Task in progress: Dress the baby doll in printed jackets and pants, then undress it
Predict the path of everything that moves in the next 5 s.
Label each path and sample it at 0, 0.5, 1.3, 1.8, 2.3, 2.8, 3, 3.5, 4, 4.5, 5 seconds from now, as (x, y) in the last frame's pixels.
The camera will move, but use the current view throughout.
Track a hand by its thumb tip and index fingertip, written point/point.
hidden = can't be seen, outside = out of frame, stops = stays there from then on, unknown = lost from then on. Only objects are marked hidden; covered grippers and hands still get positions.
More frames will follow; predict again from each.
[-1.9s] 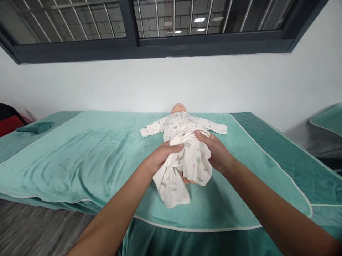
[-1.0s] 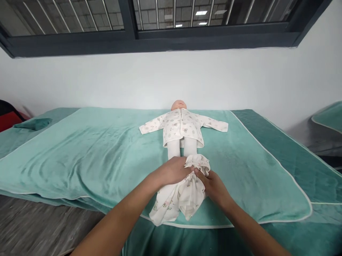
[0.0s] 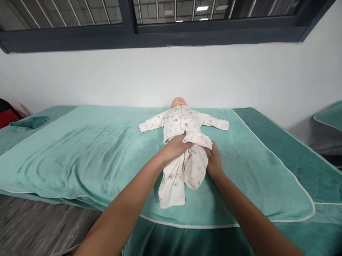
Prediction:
white printed baby pants: (185, 165) (187, 153) (183, 157) (182, 155) (179, 156) (177, 156) (177, 155) (179, 155) (187, 169) (188, 177) (185, 180)
left hand: (196, 143)/(197, 143) (190, 131)/(190, 133) (184, 132)/(183, 137) (181, 130)/(179, 134) (176, 127)/(175, 134) (178, 129)/(180, 130) (178, 130)/(180, 133) (178, 134)/(179, 138) (178, 160)/(179, 159) (177, 179)/(173, 180) (174, 178)/(163, 172)
right hand: (203, 145)/(202, 145) (201, 132)/(202, 134) (182, 137)/(184, 134) (184, 132)/(182, 128) (180, 138)/(178, 135) (178, 147)/(173, 140) (180, 140)/(175, 134) (176, 137)/(175, 135) (182, 147)/(182, 148) (183, 154)/(185, 154) (183, 157)/(184, 157)

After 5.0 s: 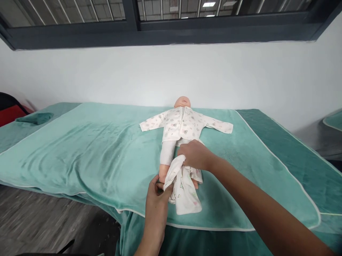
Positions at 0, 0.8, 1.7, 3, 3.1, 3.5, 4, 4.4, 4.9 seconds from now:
white printed baby pants: (184, 182) (180, 181) (178, 170) (171, 164) (175, 163) (174, 158) (174, 157) (175, 156) (178, 153)
left hand: (172, 180)/(162, 173) (169, 166)/(176, 167) (164, 146)/(157, 157) (161, 142)/(158, 151) (160, 140)/(158, 148) (156, 136)/(156, 143) (162, 156)/(159, 166) (160, 150)/(160, 158) (175, 185)/(175, 174)
right hand: (182, 159)/(184, 159) (175, 162)/(177, 162) (176, 149)/(179, 151) (174, 158)/(176, 152) (176, 153)/(179, 152) (177, 143)/(177, 146) (176, 142)/(178, 143) (176, 144)/(177, 143) (183, 179)/(180, 167)

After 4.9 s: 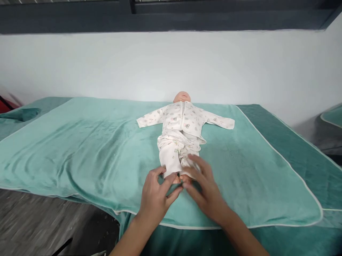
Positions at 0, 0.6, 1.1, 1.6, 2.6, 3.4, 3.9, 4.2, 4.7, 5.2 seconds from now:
left hand: (177, 185)/(176, 174) (174, 182)/(172, 173) (164, 132)/(165, 129) (177, 127)/(176, 126) (133, 122)/(136, 127) (170, 137)/(170, 133) (171, 133)/(171, 129) (174, 130)/(174, 127) (164, 115)/(164, 119) (167, 118)/(165, 123)
right hand: (185, 179)/(182, 166) (188, 180)/(186, 178) (197, 138)/(196, 132) (186, 125)/(188, 128) (237, 135)/(240, 134) (196, 149)/(192, 143) (194, 127)/(194, 132) (197, 127)/(196, 131) (191, 128)/(193, 133) (191, 140)/(194, 138)

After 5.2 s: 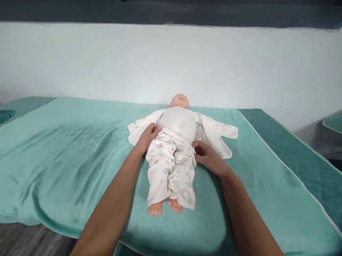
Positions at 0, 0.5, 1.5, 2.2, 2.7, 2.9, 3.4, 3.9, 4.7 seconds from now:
white printed baby pants: (172, 166) (182, 166) (181, 164) (179, 163) (179, 166) (179, 164) (178, 158) stops
left hand: (162, 126)/(160, 131) (164, 139)/(166, 131) (166, 139)/(169, 132) (161, 129)/(160, 125) (166, 134)/(163, 134) (165, 129)/(163, 130) (163, 115)/(160, 115) (167, 114)/(163, 118) (168, 113)/(169, 114)
right hand: (190, 154)/(194, 151) (203, 140)/(204, 140) (194, 142)/(200, 133) (197, 132)/(198, 128) (194, 135)/(196, 136) (194, 131)/(196, 133) (191, 119)/(193, 123) (185, 115)/(186, 118) (190, 122)/(194, 126)

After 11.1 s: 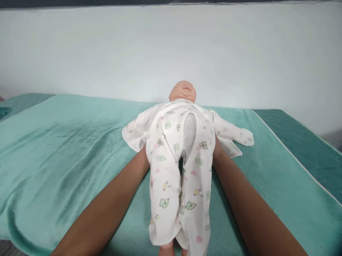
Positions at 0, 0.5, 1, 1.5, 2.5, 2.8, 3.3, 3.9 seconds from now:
white printed baby pants: (181, 167) (181, 166) (181, 164) (182, 165) (181, 166) (180, 167) (182, 166) (183, 160)

